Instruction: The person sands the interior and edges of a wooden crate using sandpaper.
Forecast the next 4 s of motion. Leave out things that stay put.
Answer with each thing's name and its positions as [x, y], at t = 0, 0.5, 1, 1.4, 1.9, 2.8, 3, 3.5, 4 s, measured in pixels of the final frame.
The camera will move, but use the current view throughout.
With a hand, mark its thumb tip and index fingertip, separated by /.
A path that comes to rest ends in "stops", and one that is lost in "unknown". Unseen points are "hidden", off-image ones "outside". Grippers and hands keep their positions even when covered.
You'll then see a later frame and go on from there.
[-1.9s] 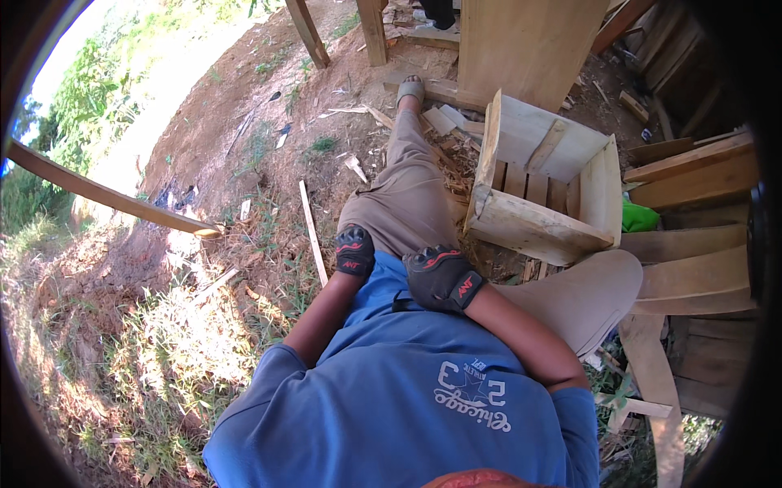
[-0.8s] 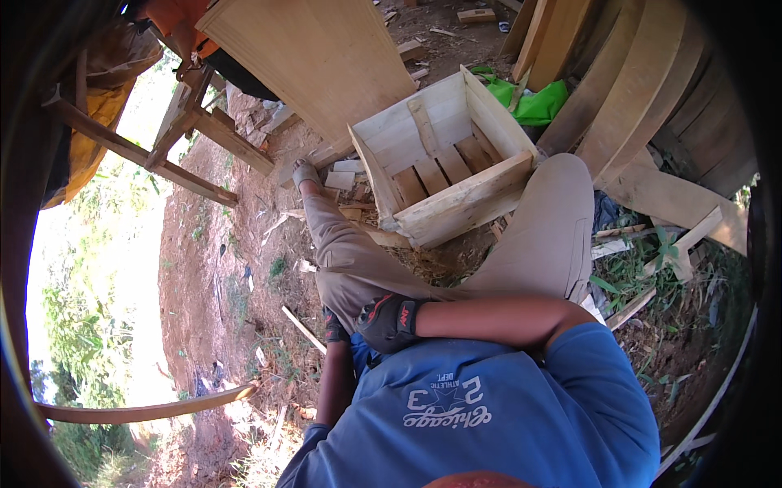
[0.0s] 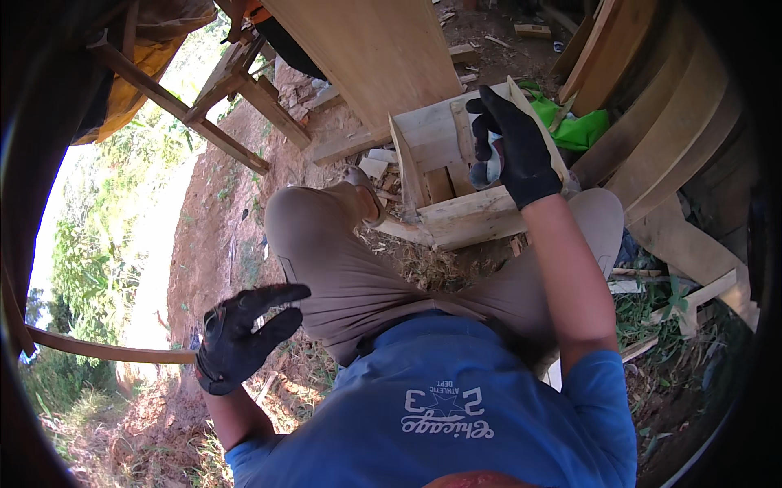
reddish sandpaper piece: [486, 168] [470, 143] [472, 121] [470, 127] [479, 130] [490, 134] [490, 135] [472, 165] hidden
left hand: [297, 320]/[301, 296] [464, 151]/[457, 130] [357, 82]/[345, 63] [349, 95]/[333, 67] [356, 103]/[346, 74] [373, 117]/[371, 85] [359, 115]/[358, 81] [347, 98]/[347, 92] [370, 124]/[366, 128]
right hand: [480, 97]/[469, 114] [480, 103]/[469, 120] [475, 111]/[476, 110] [475, 112]/[473, 112] [483, 115]/[481, 113] [494, 118]/[492, 117] [492, 119]/[492, 120] [474, 159]/[477, 156] [398, 130]/[403, 122]

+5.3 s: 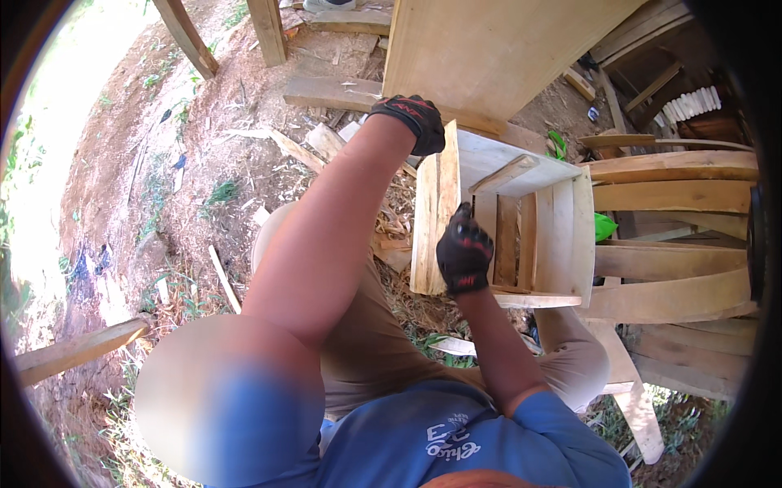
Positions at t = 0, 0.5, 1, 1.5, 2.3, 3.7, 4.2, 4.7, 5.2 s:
left hand: [439, 140]/[421, 132] [434, 135]/[418, 127] [437, 140]/[422, 134] [445, 139]/[424, 131] [442, 146]/[423, 141] [443, 132]/[417, 126] [441, 141]/[413, 132] [435, 152]/[410, 139] [429, 154]/[402, 142]
right hand: [455, 222]/[465, 206] [454, 169]/[458, 173] [452, 237]/[456, 236] [449, 166]/[454, 163] [450, 193]/[461, 183] [424, 137]/[431, 139] [446, 224]/[461, 216] [450, 301]/[464, 284] [436, 319]/[462, 279]

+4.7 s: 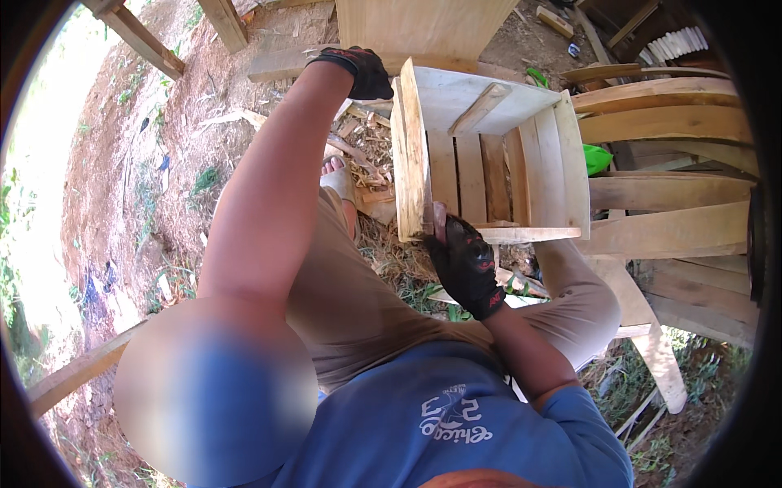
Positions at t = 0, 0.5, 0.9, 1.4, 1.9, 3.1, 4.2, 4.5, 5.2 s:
reddish sandpaper piece: [440, 220] [442, 227] [435, 211] [436, 194] [505, 205] [445, 205] stops
left hand: [391, 89]/[365, 83] [384, 92]/[357, 87] [386, 92]/[363, 85] [393, 99]/[373, 90] [416, 201]/[394, 191] [415, 243]/[391, 223] [399, 234]/[397, 223] stops
right hand: [430, 240]/[444, 220] [419, 261]/[441, 215] [430, 253]/[421, 225] [435, 235]/[418, 226] [523, 221]/[508, 204] [457, 216]/[448, 200] [456, 223]/[444, 206] stops

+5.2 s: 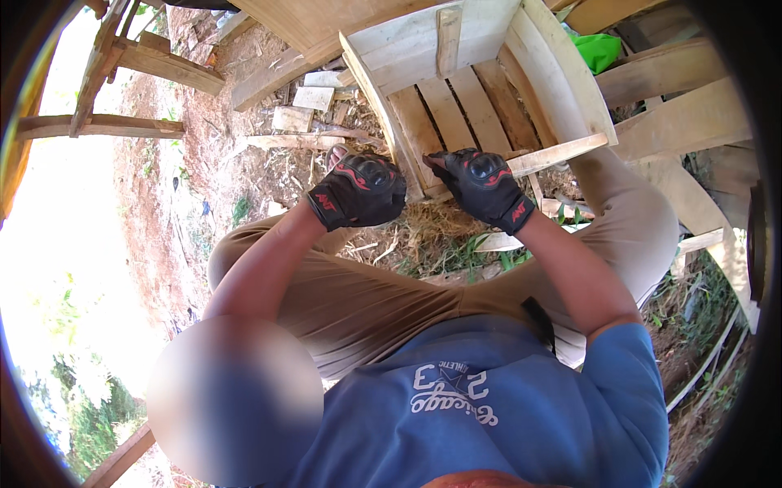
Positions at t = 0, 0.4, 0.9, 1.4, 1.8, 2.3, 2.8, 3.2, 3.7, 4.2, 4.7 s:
left hand: [393, 201]/[385, 194] [356, 166]/[349, 160] [391, 197]/[395, 189] [391, 197]/[387, 189] [393, 204]/[390, 191] [390, 206]/[394, 200] [397, 210]/[385, 202] [395, 203]/[386, 197] [387, 202]/[385, 205] [341, 151]/[335, 142] [415, 212]/[389, 194]

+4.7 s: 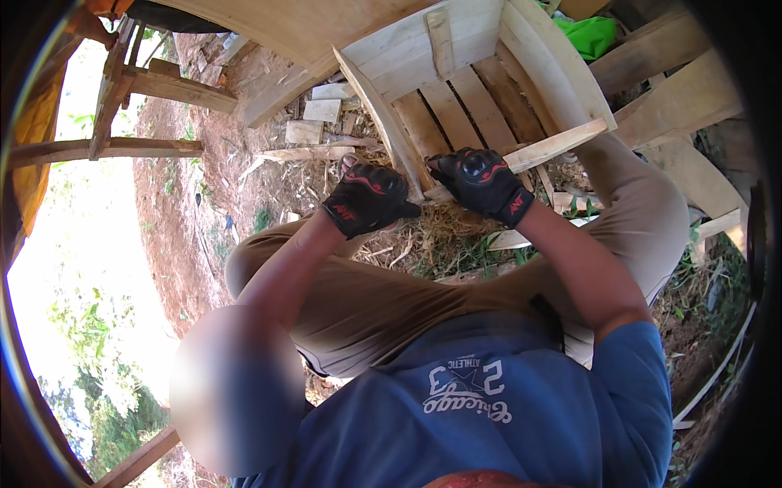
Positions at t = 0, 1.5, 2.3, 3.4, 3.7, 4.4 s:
reddish sandpaper piece: [435, 160] [405, 139] [408, 153] [429, 180] [419, 180] hidden
left hand: [417, 214]/[392, 198] [389, 100]/[373, 111] [401, 95]/[378, 115] [400, 99]/[373, 121] [398, 101]/[372, 124] [387, 101]/[367, 127]
right hand: [440, 176]/[434, 163] [401, 151]/[404, 143] [406, 167]/[410, 157] [423, 194]/[426, 176] [417, 193]/[421, 178] [408, 192]/[408, 185]

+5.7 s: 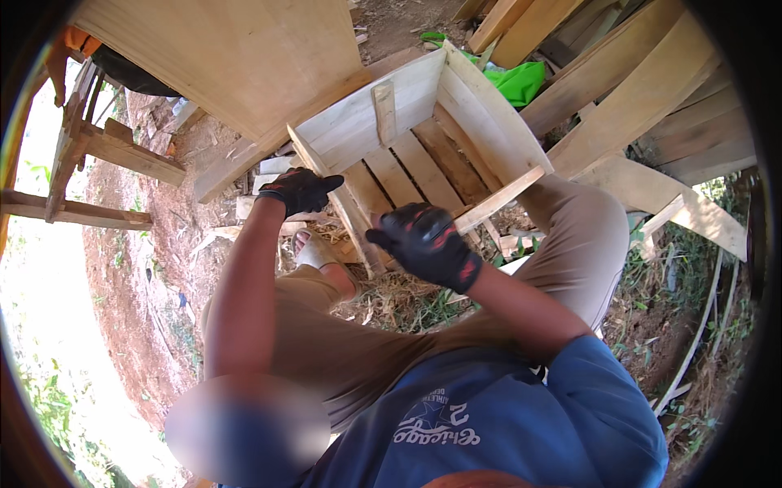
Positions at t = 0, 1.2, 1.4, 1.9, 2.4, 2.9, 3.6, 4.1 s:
left hand: [343, 182]/[320, 204] [319, 161]/[302, 159] [317, 164]/[302, 161] [318, 161]/[303, 156] [319, 159]/[304, 154] [317, 161]/[298, 156] [314, 162]/[299, 160] [318, 160]/[299, 153]
right hand: [376, 239]/[385, 227] [489, 99]/[495, 83] [446, 58]/[451, 44] [487, 104]/[485, 97] [533, 147]/[538, 134] [477, 86]/[480, 83] [466, 79]/[466, 78] [536, 159]/[538, 156]

